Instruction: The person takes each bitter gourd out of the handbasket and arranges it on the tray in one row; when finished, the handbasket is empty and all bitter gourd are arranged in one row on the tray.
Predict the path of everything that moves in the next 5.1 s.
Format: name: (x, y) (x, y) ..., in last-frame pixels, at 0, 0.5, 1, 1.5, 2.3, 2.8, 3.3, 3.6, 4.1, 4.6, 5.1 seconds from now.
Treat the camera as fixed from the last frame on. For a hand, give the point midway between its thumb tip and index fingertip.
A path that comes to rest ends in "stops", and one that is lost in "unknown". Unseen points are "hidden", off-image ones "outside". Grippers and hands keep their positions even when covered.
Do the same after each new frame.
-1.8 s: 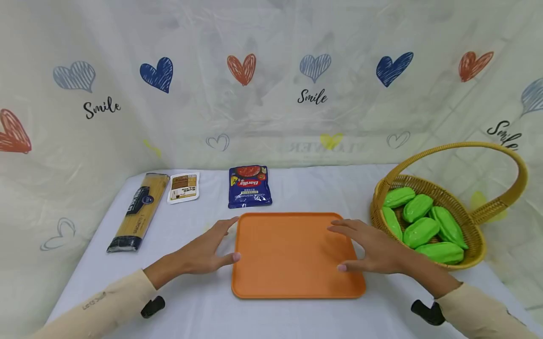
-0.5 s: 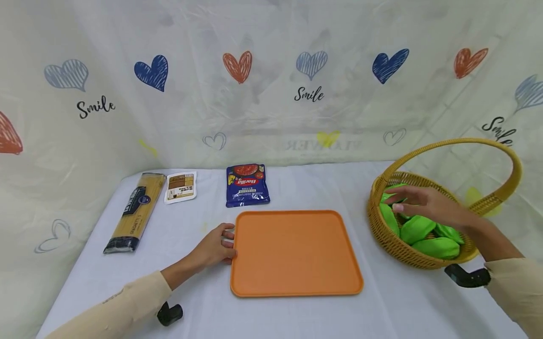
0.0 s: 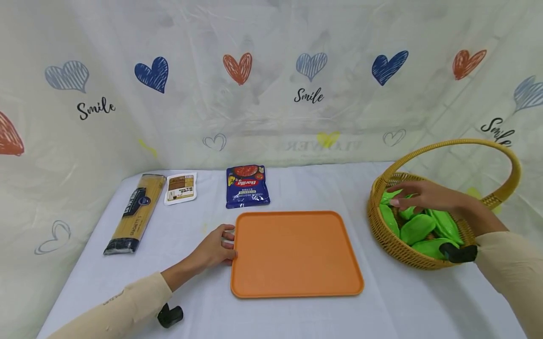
green bitter gourd: (389, 220) (389, 220) (390, 222) (389, 221) (392, 216) (400, 215) (409, 215) (411, 217) (401, 232) (372, 234) (344, 238)
right hand: (399, 198) (395, 201) (390, 207) (387, 208) (394, 201) (406, 198) (417, 194) (415, 196) (399, 209) (370, 212) (340, 216)

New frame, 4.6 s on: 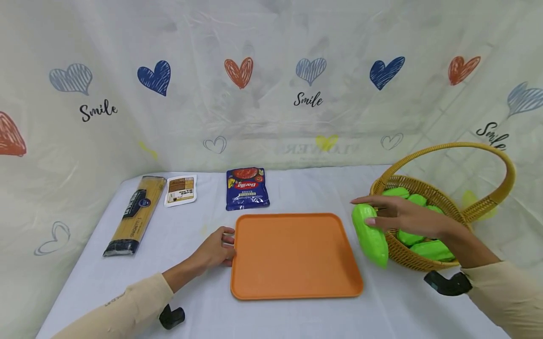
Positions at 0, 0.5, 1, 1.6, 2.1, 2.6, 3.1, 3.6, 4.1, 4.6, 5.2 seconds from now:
green bitter gourd: (371, 234) (343, 238) (324, 239) (300, 239) (284, 238) (271, 235) (259, 233) (251, 232) stops
right hand: (368, 213) (339, 217) (322, 220) (299, 224) (285, 222) (271, 219) (261, 216) (256, 216) (257, 215) (269, 212) (299, 216)

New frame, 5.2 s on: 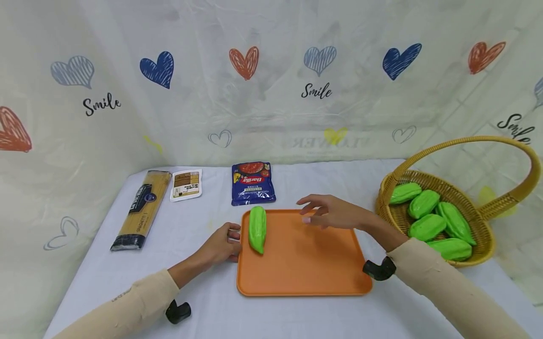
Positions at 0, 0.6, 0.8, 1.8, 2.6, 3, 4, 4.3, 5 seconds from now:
right hand: (307, 214) (373, 220) (397, 215) (440, 184) (435, 188) (431, 190) (424, 195) (430, 193) (429, 187)

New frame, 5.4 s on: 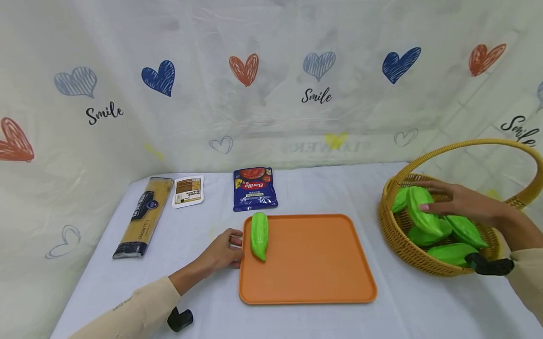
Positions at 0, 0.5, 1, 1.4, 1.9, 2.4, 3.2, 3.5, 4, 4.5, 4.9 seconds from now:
green bitter gourd: (423, 211) (429, 232) (413, 244) (386, 244) (355, 249) (331, 248) (309, 241) (303, 241) (294, 237) (284, 234) (280, 234)
right hand: (425, 195) (426, 211) (408, 225) (383, 228) (352, 235) (331, 234) (309, 228) (303, 229) (293, 224) (285, 222) (282, 223)

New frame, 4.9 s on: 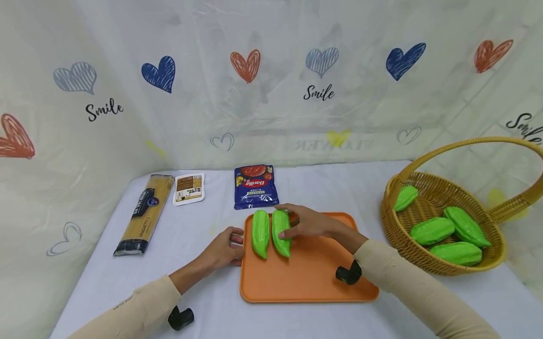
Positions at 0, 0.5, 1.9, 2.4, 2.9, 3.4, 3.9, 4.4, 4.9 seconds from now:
right hand: (284, 221) (284, 221) (317, 219) (356, 223) (408, 225) (424, 198) (421, 184) (418, 180) (413, 187)

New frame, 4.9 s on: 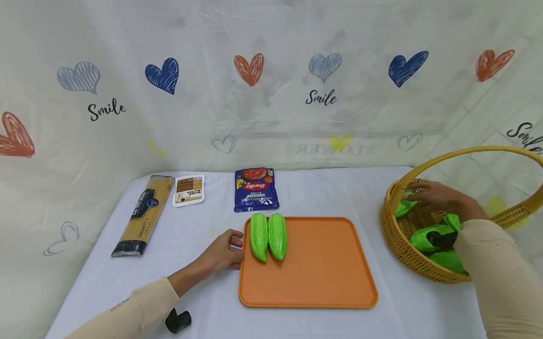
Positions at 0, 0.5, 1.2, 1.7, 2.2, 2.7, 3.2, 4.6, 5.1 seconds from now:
green bitter gourd: (406, 204) (405, 206) (404, 207) (405, 207) (409, 208) (411, 206) (416, 210) (420, 240) (398, 246)
right hand: (414, 193) (412, 196) (411, 197) (413, 194) (417, 190) (423, 187) (427, 189) (423, 213) (399, 221)

